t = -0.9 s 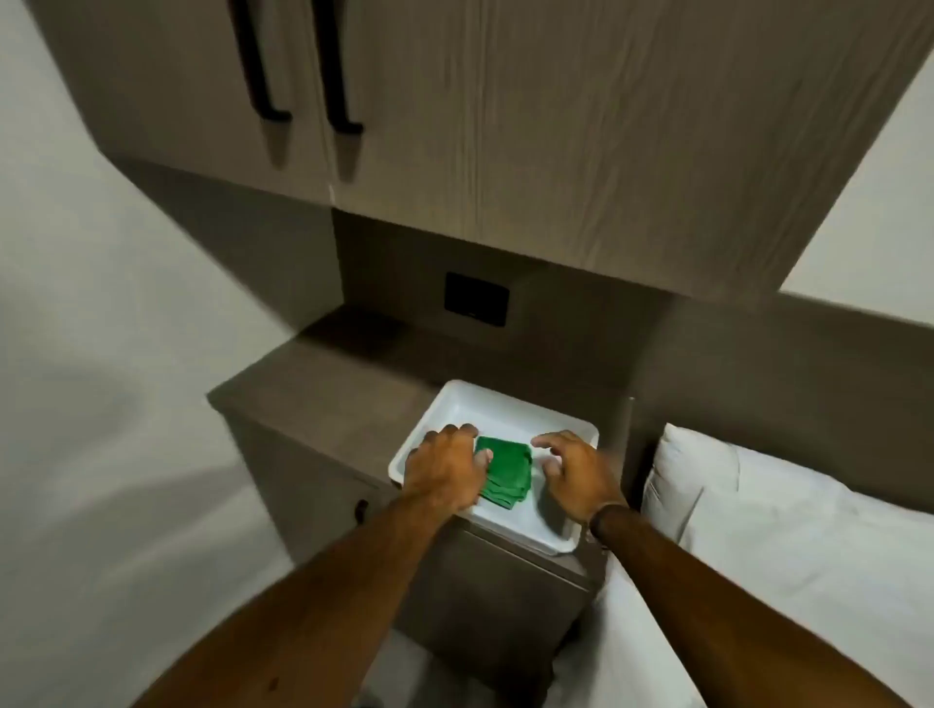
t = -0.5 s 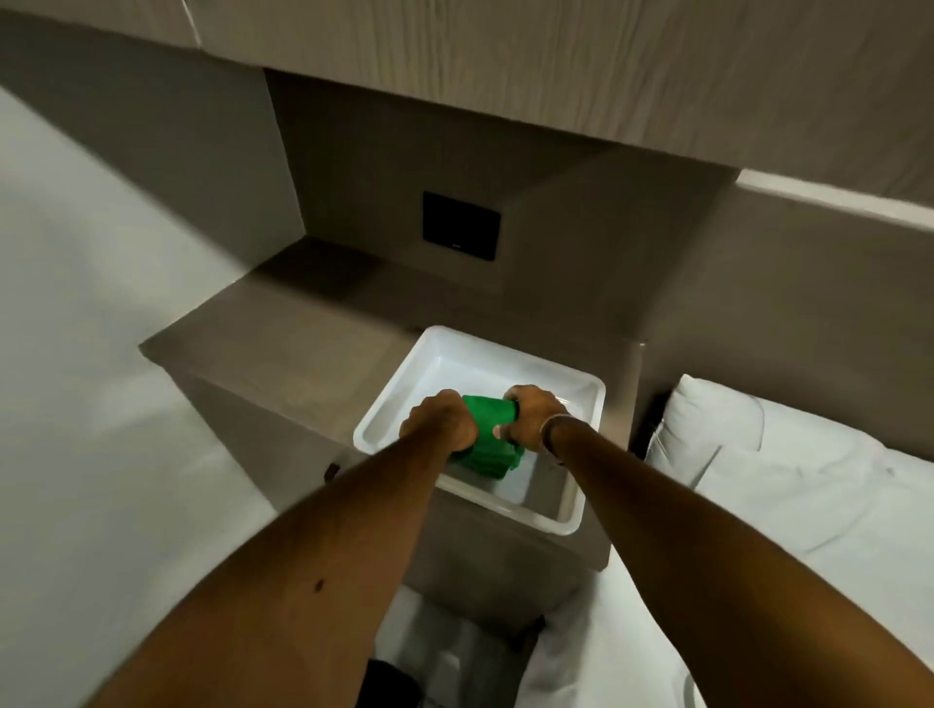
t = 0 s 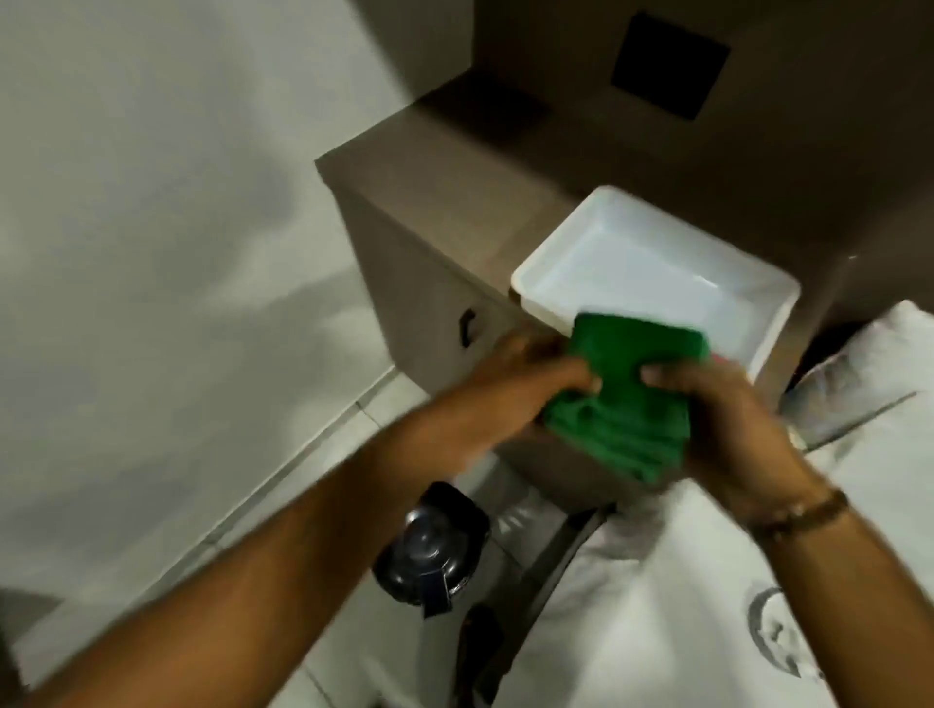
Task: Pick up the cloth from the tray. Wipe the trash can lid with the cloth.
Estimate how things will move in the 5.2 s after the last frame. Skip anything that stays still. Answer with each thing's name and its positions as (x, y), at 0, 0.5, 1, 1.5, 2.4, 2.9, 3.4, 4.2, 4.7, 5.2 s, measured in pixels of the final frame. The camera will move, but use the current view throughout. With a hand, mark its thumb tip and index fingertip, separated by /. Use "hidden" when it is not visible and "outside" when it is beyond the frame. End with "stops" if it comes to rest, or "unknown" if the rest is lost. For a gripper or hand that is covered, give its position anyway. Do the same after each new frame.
green cloth: (628, 391) (428, 703) (438, 513) (434, 558) (431, 489) (485, 593) (430, 561) (427, 513) (431, 527) (359, 529)
trash can with black lid: (429, 546) (429, 546) (408, 544) (417, 541) (420, 546) (420, 548) (423, 545) (416, 548) (399, 546) (407, 546)
left hand: (597, 381)/(604, 373) (393, 702)/(377, 649) (421, 589)/(366, 540) (428, 594)/(372, 538) (426, 597)/(375, 537) (429, 599)/(374, 538) (430, 592)/(374, 537) (401, 597)/(377, 512) (413, 586)/(354, 539) (411, 583)/(346, 542)
right hand: (645, 376)/(617, 343) (414, 698)/(412, 680) (444, 533)/(446, 500) (439, 574)/(431, 543) (432, 497)/(437, 499) (484, 585)/(485, 580) (441, 580)/(430, 544) (431, 526)/(426, 500) (427, 542)/(442, 515) (363, 538)/(356, 528)

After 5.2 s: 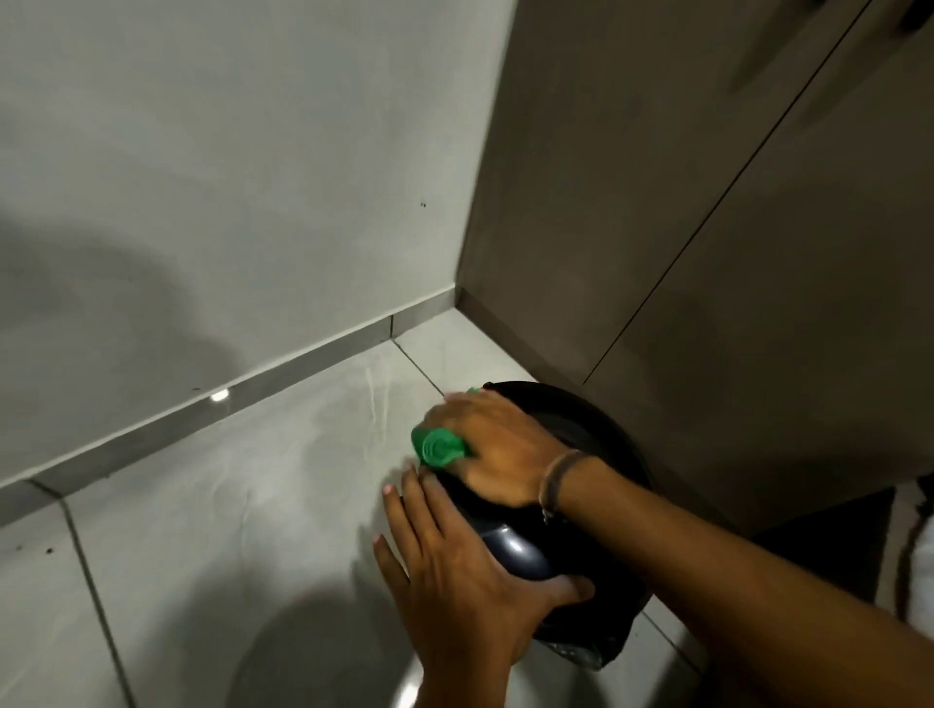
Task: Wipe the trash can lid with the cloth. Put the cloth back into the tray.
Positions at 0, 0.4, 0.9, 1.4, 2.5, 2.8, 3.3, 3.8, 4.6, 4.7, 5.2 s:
green cloth: (439, 444) (488, 385) (438, 458) (439, 441) (596, 515) (529, 516) (585, 440) (565, 379) (664, 567) (799, 482) hidden
trash can with black lid: (547, 496) (549, 506) (554, 519) (553, 509) (546, 489) (544, 477) (532, 471) (529, 469) (527, 452) (527, 452) hidden
left hand: (597, 570)/(411, 458) (601, 573)/(404, 470) (597, 572)/(405, 469) (598, 567)/(413, 465) (607, 579)/(460, 458) (549, 568)/(461, 460) (560, 582)/(428, 423) (558, 573)/(431, 411) (555, 500)/(426, 401) unknown
right hand: (451, 459)/(429, 442) (509, 391)/(490, 387) (464, 455)/(423, 458) (457, 432)/(425, 436) (633, 557)/(583, 473) (555, 555)/(513, 475) (599, 463)/(571, 406) (579, 406)/(557, 370) (653, 667)/(620, 561) unknown

